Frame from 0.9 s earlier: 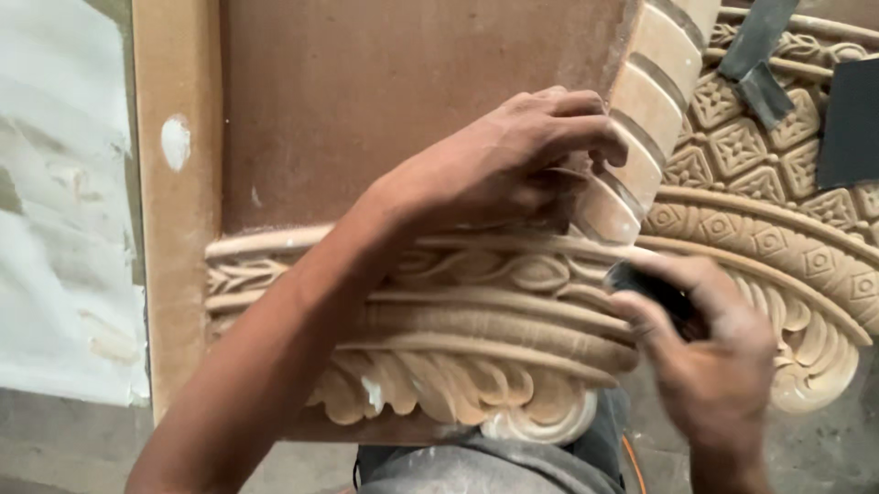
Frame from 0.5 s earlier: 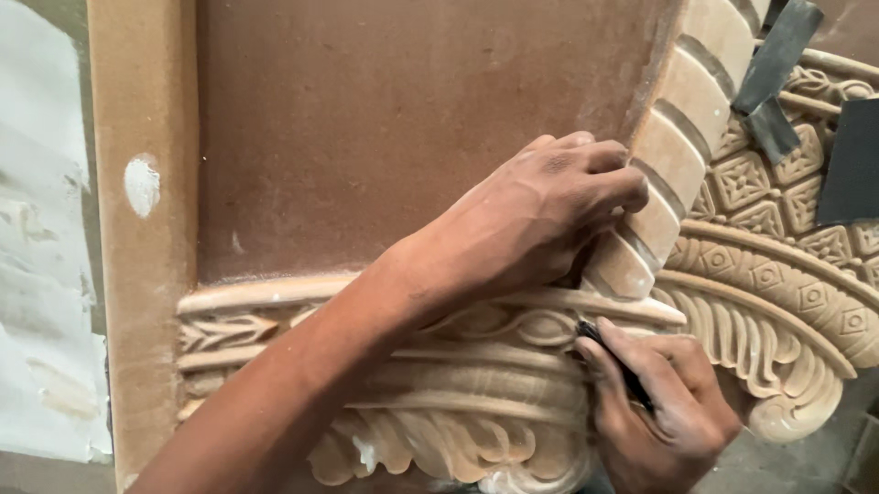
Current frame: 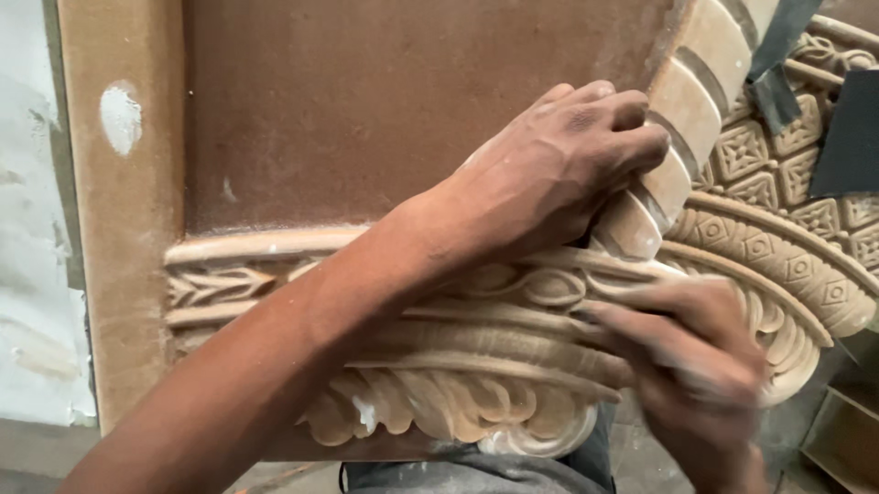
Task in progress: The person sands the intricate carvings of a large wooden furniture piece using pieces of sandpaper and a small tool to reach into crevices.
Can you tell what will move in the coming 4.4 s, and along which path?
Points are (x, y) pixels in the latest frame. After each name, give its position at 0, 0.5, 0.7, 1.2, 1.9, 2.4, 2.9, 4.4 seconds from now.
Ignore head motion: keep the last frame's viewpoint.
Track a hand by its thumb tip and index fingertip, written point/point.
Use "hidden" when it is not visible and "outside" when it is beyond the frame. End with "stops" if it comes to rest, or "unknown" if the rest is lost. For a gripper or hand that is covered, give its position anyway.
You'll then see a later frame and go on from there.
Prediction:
small folded black sandpaper: (628, 319) (623, 302) (627, 297) (644, 259) (628, 290) (668, 304) (683, 332) (637, 304)
left hand: (636, 169)/(646, 152) (638, 170)/(644, 145) (627, 177)/(641, 148) (618, 160)/(635, 138) (607, 159)/(639, 133) (608, 153)/(632, 131) (605, 154)/(625, 124) (604, 154)/(614, 135)
right hand: (603, 328)/(603, 307) (580, 320)/(579, 295) (588, 315)/(589, 290) (614, 276)/(607, 261) (614, 281)/(622, 267) (625, 292)/(630, 274) (641, 305)/(661, 289) (611, 310)/(625, 286)

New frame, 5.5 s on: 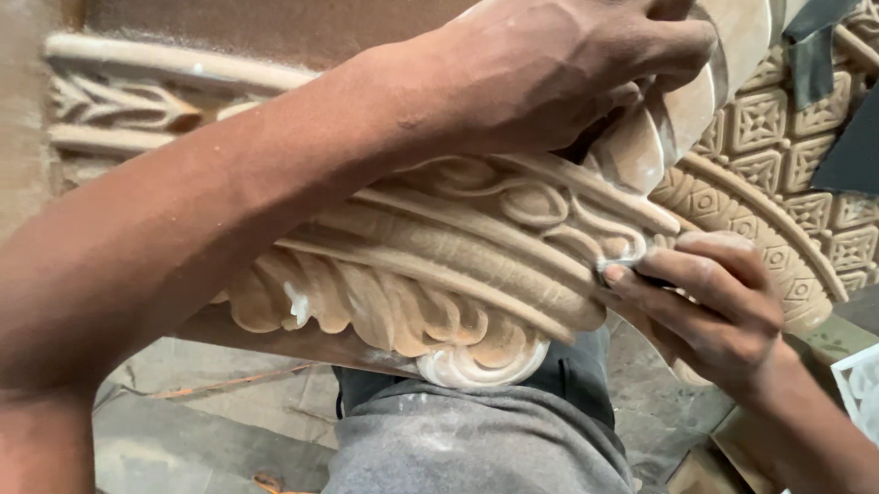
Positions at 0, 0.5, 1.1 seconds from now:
small folded black sandpaper: (648, 279) (732, 258) (709, 336)
left hand: (634, 91)/(664, 73) (606, 187)/(657, 154) (681, 185)/(785, 166)
right hand: (606, 293)/(612, 273) (693, 255)/(715, 243) (691, 293)/(714, 292)

